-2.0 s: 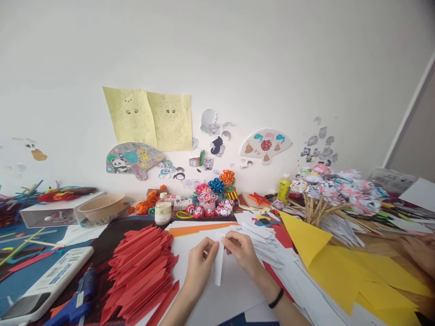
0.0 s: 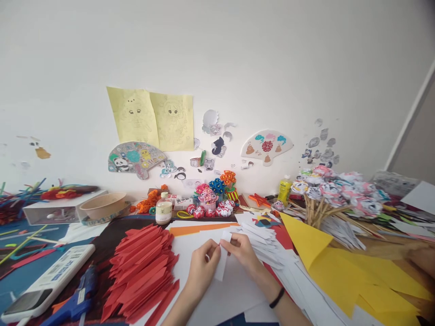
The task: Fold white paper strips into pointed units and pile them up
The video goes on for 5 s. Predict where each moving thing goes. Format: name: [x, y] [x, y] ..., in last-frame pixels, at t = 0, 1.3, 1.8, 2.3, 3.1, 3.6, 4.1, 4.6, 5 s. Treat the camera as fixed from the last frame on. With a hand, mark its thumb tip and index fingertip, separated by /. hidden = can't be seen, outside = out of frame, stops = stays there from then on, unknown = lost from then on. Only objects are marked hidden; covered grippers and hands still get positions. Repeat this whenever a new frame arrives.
white paper strip: [222, 255] [225, 257] [216, 249] [210, 238] [223, 239] [223, 240] [223, 258] stops
left hand: [219, 246]/[220, 257] [213, 241]/[212, 252] [203, 234]/[204, 242] [193, 229]/[195, 236] [218, 243]/[216, 238] [218, 245]/[219, 242] [213, 241]/[213, 244] [214, 244]/[217, 240] [214, 239]/[214, 242]
right hand: [221, 241]/[223, 249] [222, 247]/[225, 258] [226, 249]/[230, 258] [227, 246]/[229, 258] [224, 238]/[220, 235] [226, 239]/[220, 242] [219, 245]/[228, 251] [216, 245]/[227, 252] [218, 245]/[232, 252]

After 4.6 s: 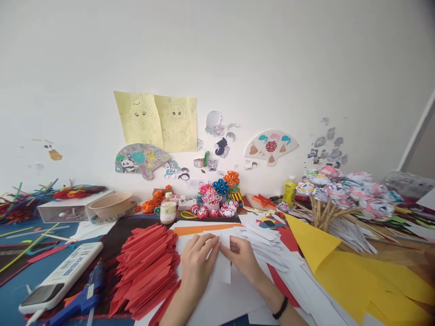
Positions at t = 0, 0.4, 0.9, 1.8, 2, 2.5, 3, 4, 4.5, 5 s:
white paper strip: [224, 258] [224, 257] [227, 262] [228, 265] [229, 262] [230, 263] [224, 236] [221, 230] [223, 229] [218, 232]
left hand: [218, 244]/[221, 240] [218, 239]/[218, 242] [218, 242]/[217, 244] [216, 240]/[217, 245] [219, 241]/[218, 249] [220, 244]/[217, 253] [217, 239]/[214, 241] [223, 244]/[219, 252] [218, 250]/[223, 237] [218, 247]/[222, 250]
right hand: [220, 245]/[231, 253] [222, 245]/[236, 253] [222, 246]/[233, 254] [222, 248]/[241, 252] [224, 245]/[242, 250] [224, 245]/[243, 249] [229, 238]/[228, 232] [228, 236]/[227, 244] [230, 235]/[231, 246] [228, 237]/[227, 245]

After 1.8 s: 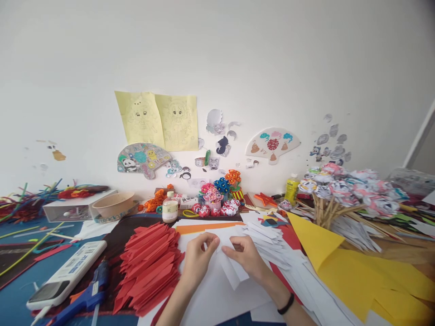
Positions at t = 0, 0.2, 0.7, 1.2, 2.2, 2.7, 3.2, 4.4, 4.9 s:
white paper strip: [230, 264] [231, 261] [232, 262] [226, 234] [222, 229] [224, 228] [219, 230] [231, 235] [230, 235]
left hand: [217, 238]/[219, 243] [220, 240]/[220, 247] [221, 242]/[219, 251] [219, 237]/[215, 240] [224, 242]/[220, 250] [220, 248]/[224, 236] [219, 245]/[224, 248] [220, 241]/[219, 248] [219, 239]/[218, 249]
right hand: [224, 247]/[242, 250] [225, 243]/[244, 248] [225, 243]/[244, 247] [230, 236]/[229, 230] [229, 235]/[228, 242] [231, 234]/[232, 245] [229, 235]/[228, 243] [225, 246]/[221, 244] [224, 248]/[223, 250]

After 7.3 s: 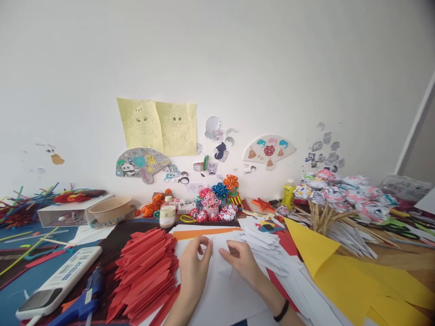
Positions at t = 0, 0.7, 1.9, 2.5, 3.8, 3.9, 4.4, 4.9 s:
white paper strip: [221, 258] [221, 258] [226, 265] [228, 266] [229, 263] [229, 263] [228, 257] [225, 237]
left hand: [210, 243]/[210, 245] [213, 240]/[213, 243] [217, 246]/[216, 248] [215, 244]/[215, 248] [217, 247]/[215, 257] [216, 247]/[215, 257] [214, 243]/[214, 249] [216, 243]/[212, 247]
right hand: [221, 250]/[236, 255] [221, 249]/[235, 256] [221, 250]/[239, 254] [222, 252]/[240, 255] [224, 249]/[243, 253] [224, 248]/[243, 252] [224, 246]/[229, 250] [222, 247]/[221, 248]

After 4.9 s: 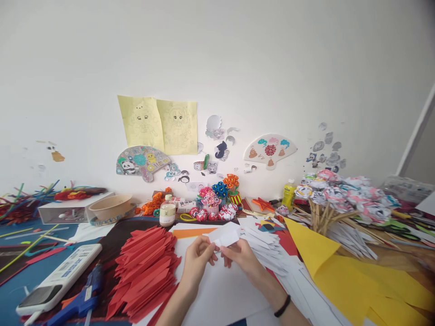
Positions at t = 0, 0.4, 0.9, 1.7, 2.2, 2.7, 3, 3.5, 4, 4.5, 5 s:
white paper strip: [225, 236] [224, 235] [225, 238] [226, 238] [226, 237] [226, 237] [225, 238] [227, 239] [229, 237] [228, 240] [223, 253]
left hand: [216, 242]/[212, 247] [223, 252]/[220, 253] [216, 254]/[224, 258] [219, 247]/[217, 250] [220, 246]/[217, 253] [216, 244]/[216, 250] [215, 243]/[215, 251] [216, 245]/[216, 253] [222, 248]/[221, 257] [217, 246]/[216, 252] [214, 252]/[212, 253]
right hand: [222, 246]/[220, 248] [226, 242]/[224, 250] [225, 247]/[231, 256] [222, 253]/[218, 250] [223, 250]/[219, 252] [222, 250]/[220, 252] [222, 250]/[219, 253] [222, 250]/[220, 256] [225, 245]/[225, 254] [224, 246]/[222, 251] [229, 247]/[233, 252]

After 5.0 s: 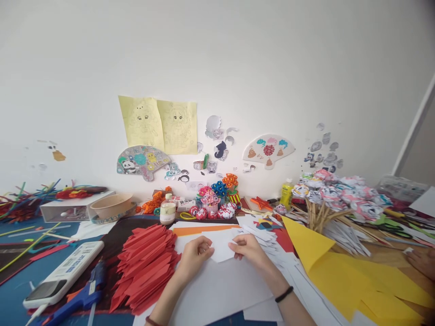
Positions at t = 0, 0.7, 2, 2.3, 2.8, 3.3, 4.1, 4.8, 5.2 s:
white paper strip: [223, 249] [224, 264] [224, 266] [224, 267] [224, 267] [223, 266] [226, 266] [226, 261] [228, 247]
left hand: [214, 249]/[212, 249] [213, 262]/[217, 260] [217, 261]/[219, 266] [218, 266]/[215, 269] [218, 266]/[215, 271] [214, 264]/[219, 265] [217, 259]/[217, 259] [213, 244]/[215, 249] [221, 256]/[218, 263]
right hand: [229, 244]/[232, 248] [233, 265]/[233, 261] unknown

